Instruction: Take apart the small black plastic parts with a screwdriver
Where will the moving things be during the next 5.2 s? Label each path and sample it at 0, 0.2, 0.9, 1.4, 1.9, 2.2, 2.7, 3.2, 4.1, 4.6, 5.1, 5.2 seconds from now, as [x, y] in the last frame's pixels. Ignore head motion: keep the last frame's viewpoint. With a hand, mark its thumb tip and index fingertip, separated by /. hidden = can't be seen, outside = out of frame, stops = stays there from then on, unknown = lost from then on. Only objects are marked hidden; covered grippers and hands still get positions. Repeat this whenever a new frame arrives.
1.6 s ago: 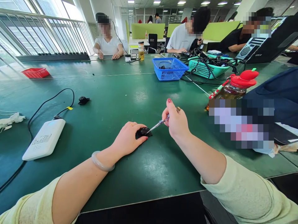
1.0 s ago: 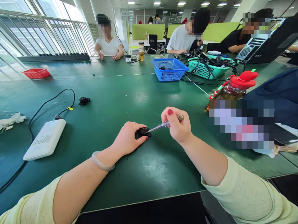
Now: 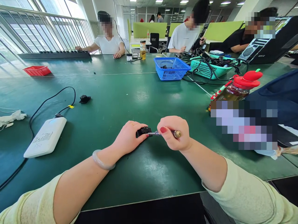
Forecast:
clear-handled screwdriver: [162, 133] [160, 135] [157, 135] [166, 125] [164, 126] [163, 127] [160, 129] [162, 129] [151, 151] [162, 123] [165, 125] [165, 125]
right hand: [159, 126]/[163, 139] [156, 132]/[160, 141] [149, 135]/[153, 140] [171, 114]/[166, 130] [165, 115]/[165, 131] [164, 118]/[163, 131] [161, 124]/[161, 134] [162, 123]/[162, 135] [134, 167]/[148, 154] [162, 108]/[159, 124] [167, 112]/[166, 129] [166, 112]/[165, 129]

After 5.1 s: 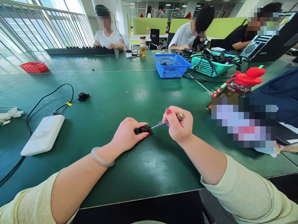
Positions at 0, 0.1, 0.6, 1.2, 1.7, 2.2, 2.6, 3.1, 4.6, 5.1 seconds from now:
clear-handled screwdriver: [165, 122] [165, 122] [164, 128] [149, 152] [163, 123] [165, 118] [164, 115] [166, 111] [165, 113] [163, 112]
right hand: [167, 109]/[166, 127] [166, 109]/[165, 127] [161, 122]/[167, 136] [132, 164]/[151, 155] [158, 113]/[158, 129] [164, 100]/[164, 120] [167, 98]/[171, 112] [169, 93]/[173, 106] [166, 101]/[167, 110] [164, 98]/[167, 106]

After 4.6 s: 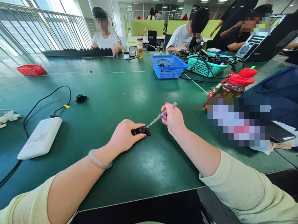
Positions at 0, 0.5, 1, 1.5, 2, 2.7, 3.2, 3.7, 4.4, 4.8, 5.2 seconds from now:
clear-handled screwdriver: [162, 114] [160, 113] [159, 113] [158, 116] [158, 116] [162, 115] [162, 115] [156, 119] [161, 116] stops
right hand: [163, 102]/[164, 111] [160, 100]/[164, 107] [160, 100]/[162, 107] [160, 107]/[163, 113] [161, 109]/[163, 113] [162, 101]/[164, 109] [160, 102]/[163, 113] [159, 107]/[160, 114] [159, 102]/[162, 115] [162, 99]/[163, 113] [161, 100]/[162, 114]

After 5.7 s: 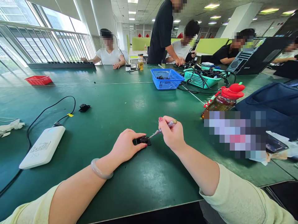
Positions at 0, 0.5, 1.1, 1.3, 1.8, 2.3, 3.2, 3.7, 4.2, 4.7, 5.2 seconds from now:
clear-handled screwdriver: [162, 129] [163, 126] [159, 128] [162, 129] [160, 133] [160, 135] [145, 164] [153, 154] [155, 144] [158, 140] [154, 146]
right hand: [158, 117]/[164, 132] [162, 112]/[163, 126] [161, 111]/[161, 127] [161, 113]/[162, 131] [157, 121]/[160, 138] [155, 126]/[155, 139] [128, 171]/[146, 164] [142, 160]/[151, 158] [150, 139]/[152, 150] [155, 130]/[157, 147] [145, 142]/[151, 151]

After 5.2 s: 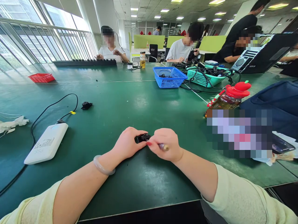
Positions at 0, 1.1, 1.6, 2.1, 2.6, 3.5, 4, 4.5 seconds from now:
clear-handled screwdriver: [156, 144] [158, 131] [155, 122] [153, 124] [153, 130] [156, 128] [157, 126] [158, 126]
right hand: [148, 140]/[153, 149] [147, 124]/[154, 137] [149, 123]/[152, 112] [156, 122]/[152, 112] [158, 124]/[152, 120] [154, 129]/[156, 121] [157, 123]/[164, 116] [159, 122]/[163, 114]

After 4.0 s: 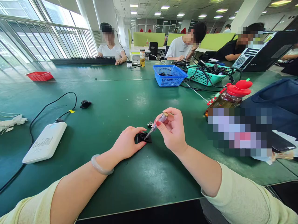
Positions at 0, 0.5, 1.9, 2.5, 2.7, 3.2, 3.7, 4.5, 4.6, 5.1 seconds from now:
clear-handled screwdriver: [156, 125] [157, 125] [143, 132] [152, 131] [165, 114] [164, 115] [162, 116] [154, 121] [152, 123] [160, 119]
small black insert with metal contacts: [150, 124] [150, 124] [150, 124] [150, 124] [150, 124] [150, 124] [150, 124] [142, 131] hidden hidden
left hand: [144, 142]/[146, 132] [144, 142]/[146, 132] [143, 142]/[145, 137] [143, 144]/[146, 135] [143, 144]/[145, 131] [142, 139]/[147, 134] [130, 131]/[136, 125] [144, 140]/[143, 125] [144, 141]/[144, 126] [134, 135]/[141, 131]
right hand: [156, 122]/[163, 114] [158, 120]/[163, 113] [142, 132]/[141, 127] [155, 128]/[156, 121] [168, 110]/[175, 108] [165, 110]/[171, 108] [162, 111]/[168, 109] [154, 117]/[159, 114] [152, 120]/[157, 116] [161, 113]/[167, 109]

